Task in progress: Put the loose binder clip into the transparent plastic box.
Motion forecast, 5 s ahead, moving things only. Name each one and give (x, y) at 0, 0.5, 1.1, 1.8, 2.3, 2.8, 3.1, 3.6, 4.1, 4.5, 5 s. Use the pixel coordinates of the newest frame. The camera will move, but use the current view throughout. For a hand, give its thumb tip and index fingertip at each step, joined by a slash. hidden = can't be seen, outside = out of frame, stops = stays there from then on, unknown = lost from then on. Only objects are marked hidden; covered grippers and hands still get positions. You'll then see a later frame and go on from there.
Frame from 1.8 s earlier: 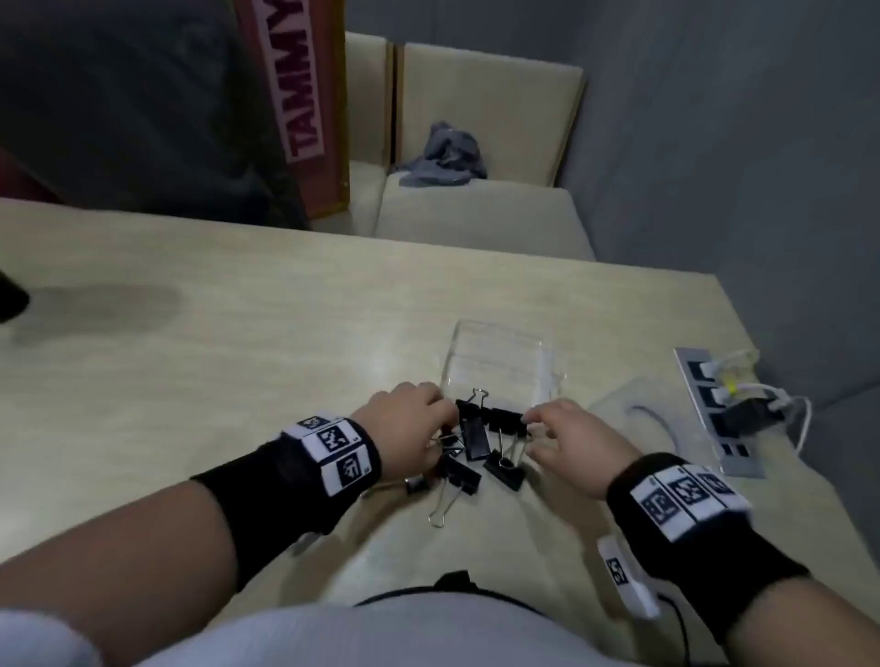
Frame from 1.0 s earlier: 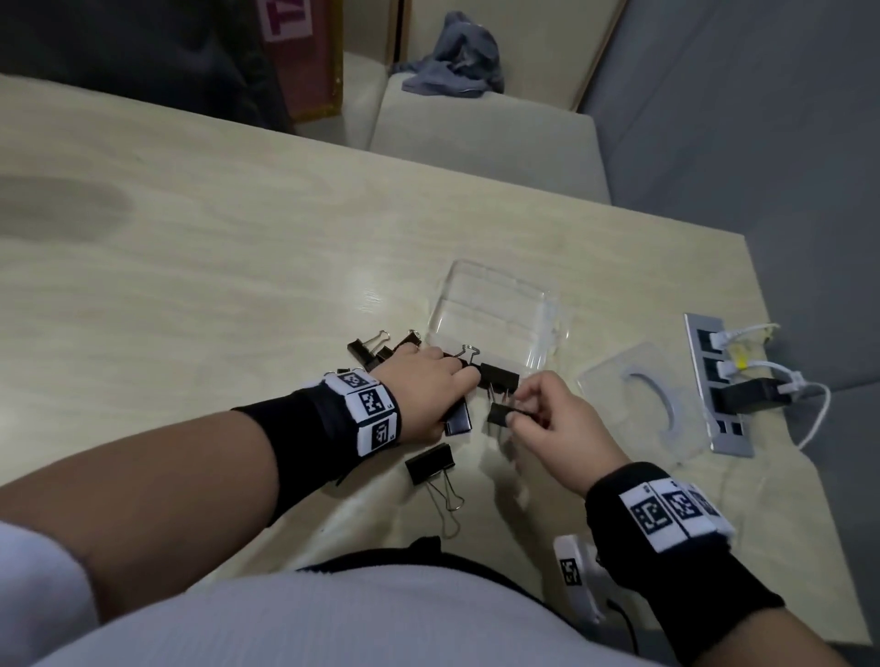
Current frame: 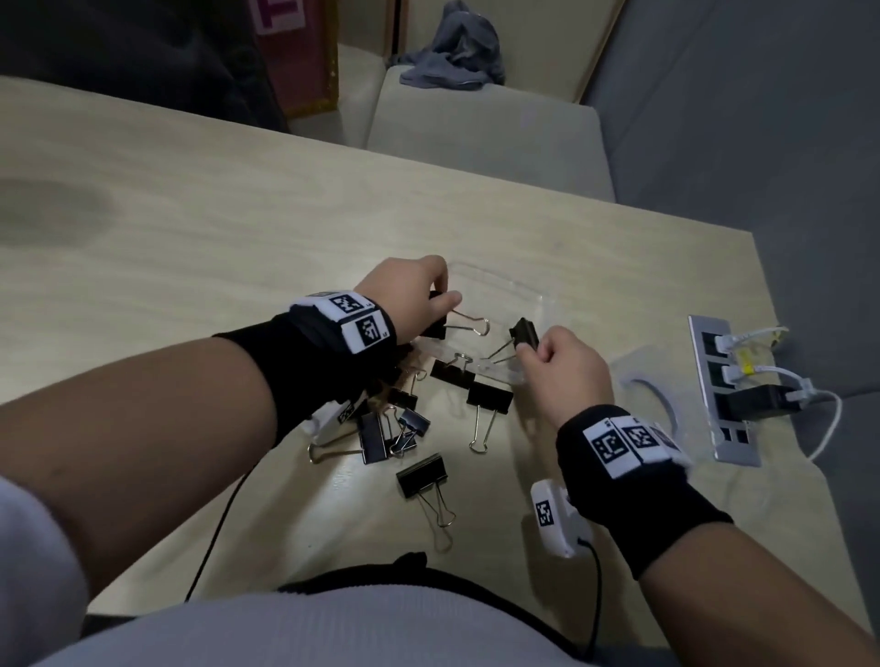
large black binder clip: (524, 334) (513, 356) (513, 356) (513, 356) hidden hidden hidden hidden hidden hidden hidden
large black binder clip: (490, 397) (490, 397) (494, 445) (544, 360) hidden hidden hidden hidden hidden (510, 364) (510, 364)
large black binder clip: (452, 374) (452, 374) (471, 383) (469, 384) (492, 369) (483, 349) (484, 341) (471, 343) stops
large black binder clip: (422, 476) (422, 476) (422, 476) (422, 476) (422, 476) (422, 476) (422, 476) (422, 476) (422, 476) (418, 506) (499, 416)
large black binder clip: (373, 437) (373, 437) (373, 437) (373, 437) (373, 437) (373, 437) (373, 437) (373, 437) (373, 437) (374, 447) (393, 430)
left hand: (459, 290)/(439, 291) (442, 317)/(447, 301) (439, 385)/(480, 351) (450, 367)/(485, 339) (475, 338)/(479, 335) (465, 309)/(475, 308) (481, 324)/(483, 291) (450, 354)/(472, 324) (443, 366)/(453, 347) (378, 452)/(410, 408) (381, 458)/(411, 415)
right hand: (525, 344)/(544, 366) (529, 366)/(525, 370) (487, 457)/(493, 418) (533, 371)/(540, 346) (505, 382)/(510, 362) (500, 349)/(497, 336) (500, 332)/(506, 327) (514, 349)/(490, 338) (504, 378)/(489, 362) (425, 504)/(414, 465) (490, 410)/(488, 381)

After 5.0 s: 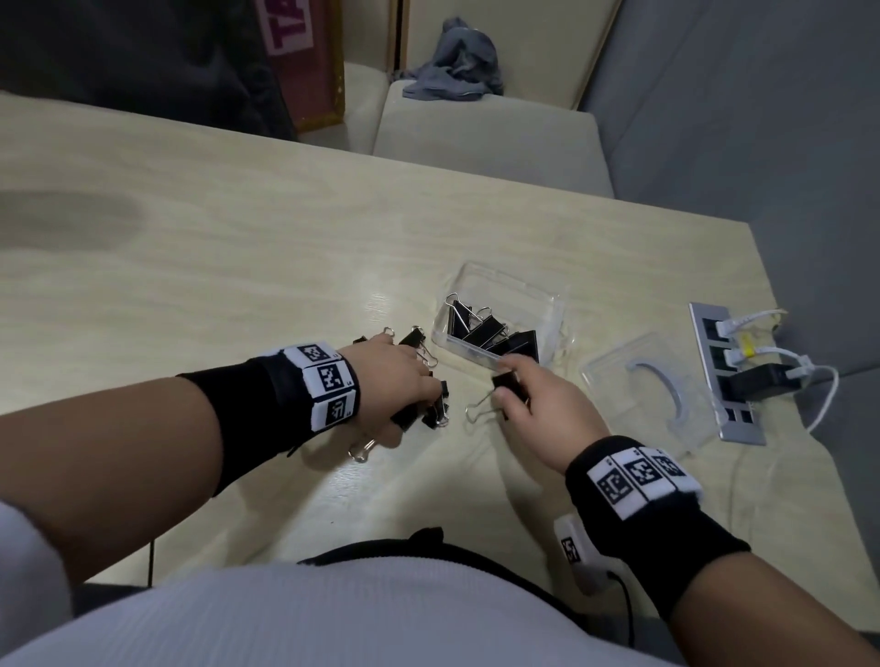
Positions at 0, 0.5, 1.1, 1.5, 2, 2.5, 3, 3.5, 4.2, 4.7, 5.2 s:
transparent plastic box: (502, 318) (502, 318) (502, 318) (502, 318) (502, 318) (502, 318) (502, 318) (502, 318) (502, 318) (499, 326) (496, 346)
large black binder clip: (509, 385) (543, 317) (542, 325) (532, 339) (531, 341) (527, 399) stops
large black binder clip: (407, 414) (438, 324) (477, 335) (482, 339) hidden hidden hidden hidden hidden hidden hidden
small black binder clip: (435, 415) (435, 415) (435, 415) (435, 415) (435, 415) (435, 415) (435, 415) (455, 435) (516, 292) (529, 287) (523, 330)
small black binder clip: (433, 390) (433, 390) (433, 390) (433, 390) (435, 395) (436, 400) (438, 404) (476, 361) (523, 309) (539, 315) (520, 349)
small black binder clip: hidden hidden hidden hidden hidden hidden (398, 358) (404, 364) (418, 373) (423, 361) (426, 352)
left hand: (397, 438)/(424, 399) (450, 337)/(444, 325) (466, 341)/(477, 318) (460, 343)/(483, 320) (475, 371)/(504, 319) (463, 386)/(501, 319) (377, 367)/(395, 331) (392, 379)/(387, 355) (413, 385)/(432, 352) (430, 373)/(435, 348) (427, 338)/(434, 336)
right hand: (499, 389)/(496, 364) (532, 323)/(547, 299) (538, 324)/(539, 306) (535, 350)/(529, 326) (535, 353)/(537, 327) (537, 359)/(546, 331) (455, 415)/(437, 385) (465, 436)/(458, 419) (508, 316)/(503, 289) (543, 316)/(532, 300) (542, 368)/(511, 337)

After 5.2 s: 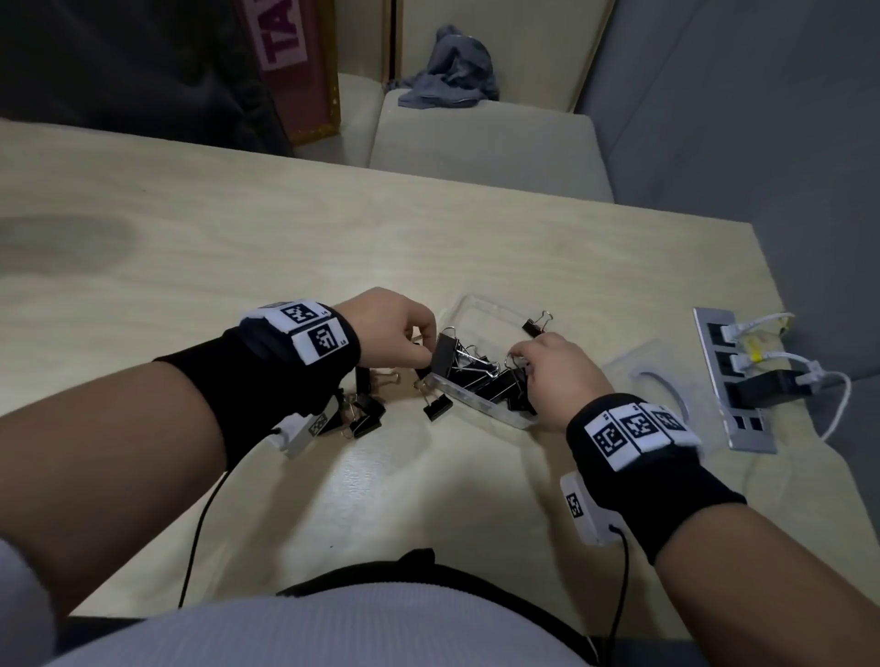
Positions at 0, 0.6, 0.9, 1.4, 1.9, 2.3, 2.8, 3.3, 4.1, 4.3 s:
transparent plastic box: (495, 359) (482, 385) stops
small black binder clip: (424, 369) (471, 350) (471, 357) (471, 357) (471, 357) (471, 357) (471, 357) (471, 357) hidden hidden
small black binder clip: (437, 407) (437, 407) (437, 407) (430, 445) (425, 471) (511, 341) (497, 347) (497, 347) (497, 347) hidden
small black binder clip: hidden (401, 377) (401, 377) (400, 385) (413, 341) (424, 301) (464, 318) stops
small black binder clip: hidden hidden (366, 407) (366, 407) (366, 407) (366, 407) (360, 407) (380, 412) (433, 388) (448, 381)
left hand: (424, 354)/(430, 352) (466, 328)/(467, 294) (392, 340)/(405, 332) (395, 391)/(398, 368) (391, 364)/(379, 352) (431, 306)/(428, 291) (345, 381)/(334, 345) (359, 390)/(356, 376) (439, 323)/(446, 301) (371, 347)/(375, 336)
right hand: (542, 380)/(511, 349) (512, 351)/(510, 336) (447, 408)/(434, 398) (447, 466)/(424, 450) (424, 479)/(414, 455) (502, 341)/(519, 316) (390, 461)/(364, 418) (415, 456)/(398, 433) (432, 464)/(405, 456) (444, 389)/(432, 367)

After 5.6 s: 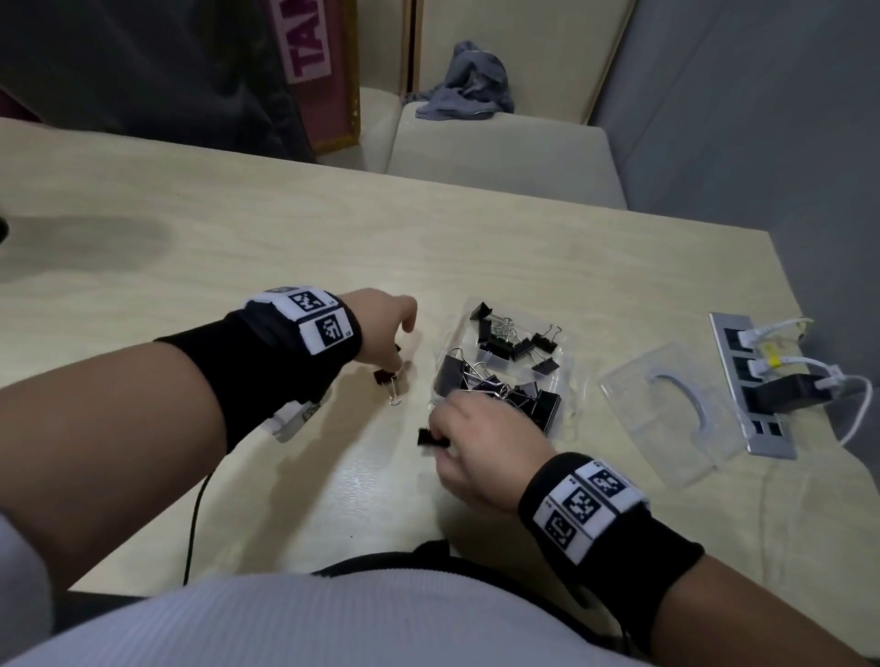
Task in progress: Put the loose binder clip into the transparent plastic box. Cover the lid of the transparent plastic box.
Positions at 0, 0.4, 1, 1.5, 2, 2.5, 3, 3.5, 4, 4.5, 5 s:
transparent plastic box: (505, 367) (505, 367) (505, 367) (510, 370) (510, 370) (505, 372) (507, 374) (497, 369) (486, 369) stops
transparent lid with handle: (672, 411) (672, 411) (672, 411) (672, 411) (672, 411) (672, 411) (672, 411) (628, 402) (620, 422) (616, 420) (550, 369)
small black binder clip: (433, 437) (542, 344) hidden hidden hidden hidden hidden hidden hidden hidden hidden
small black binder clip: (393, 351) (495, 324) (494, 325) hidden hidden hidden hidden hidden hidden hidden hidden
small black binder clip: (385, 375) (385, 375) (395, 383) (482, 307) hidden hidden hidden hidden hidden hidden hidden
left hand: (395, 363)/(405, 327) (473, 316)/(484, 284) (389, 386)/(388, 372) (474, 300)/(477, 293) (487, 355)/(500, 312) (486, 355)/(488, 321) (479, 383)/(478, 326) (466, 395)/(468, 329) (457, 401)/(462, 330) (454, 401)/(458, 328) (531, 320)/(522, 278)
right hand: (438, 453)/(443, 439) (524, 354)/(531, 336) (513, 383)/(520, 361) (510, 386)/(537, 361) (524, 363)/(549, 328) (505, 382)/(524, 349) (620, 369)/(638, 354) (572, 427)/(613, 401) (624, 420)/(660, 410) (658, 422)/(680, 425) (591, 344)/(619, 302)

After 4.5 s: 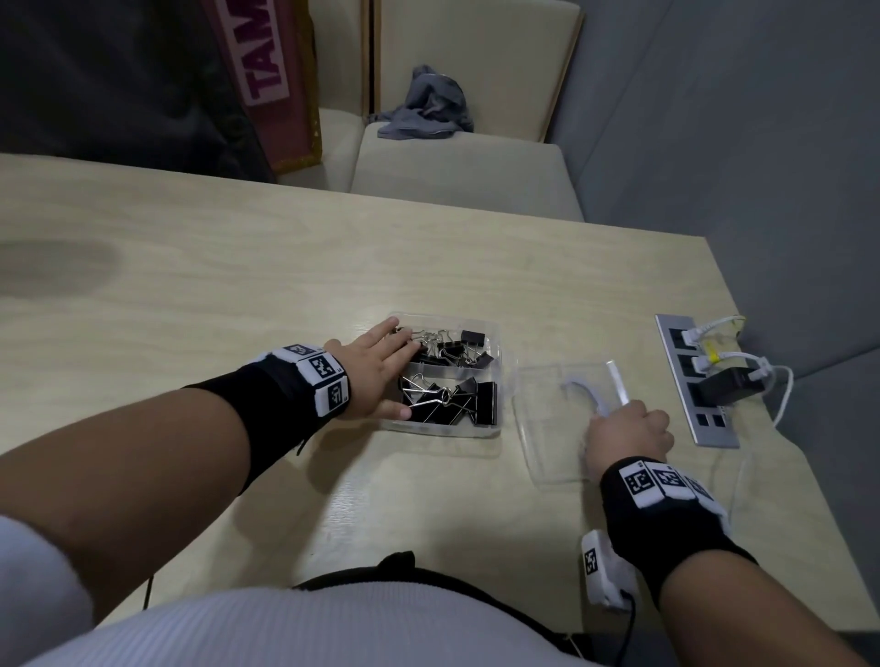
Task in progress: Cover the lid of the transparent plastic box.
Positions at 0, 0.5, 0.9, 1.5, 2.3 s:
transparent lid with handle: (572, 421) (499, 374) (446, 352) (442, 365) (442, 366)
left hand: (412, 411)/(415, 338) (479, 327)/(471, 287) (416, 313)/(407, 301) (370, 352)/(374, 349) (394, 353)/(369, 381)
right hand: (611, 420)/(632, 421) (538, 347)/(563, 306) (524, 354)/(536, 341) (508, 372)/(508, 353) (504, 370)/(509, 354)

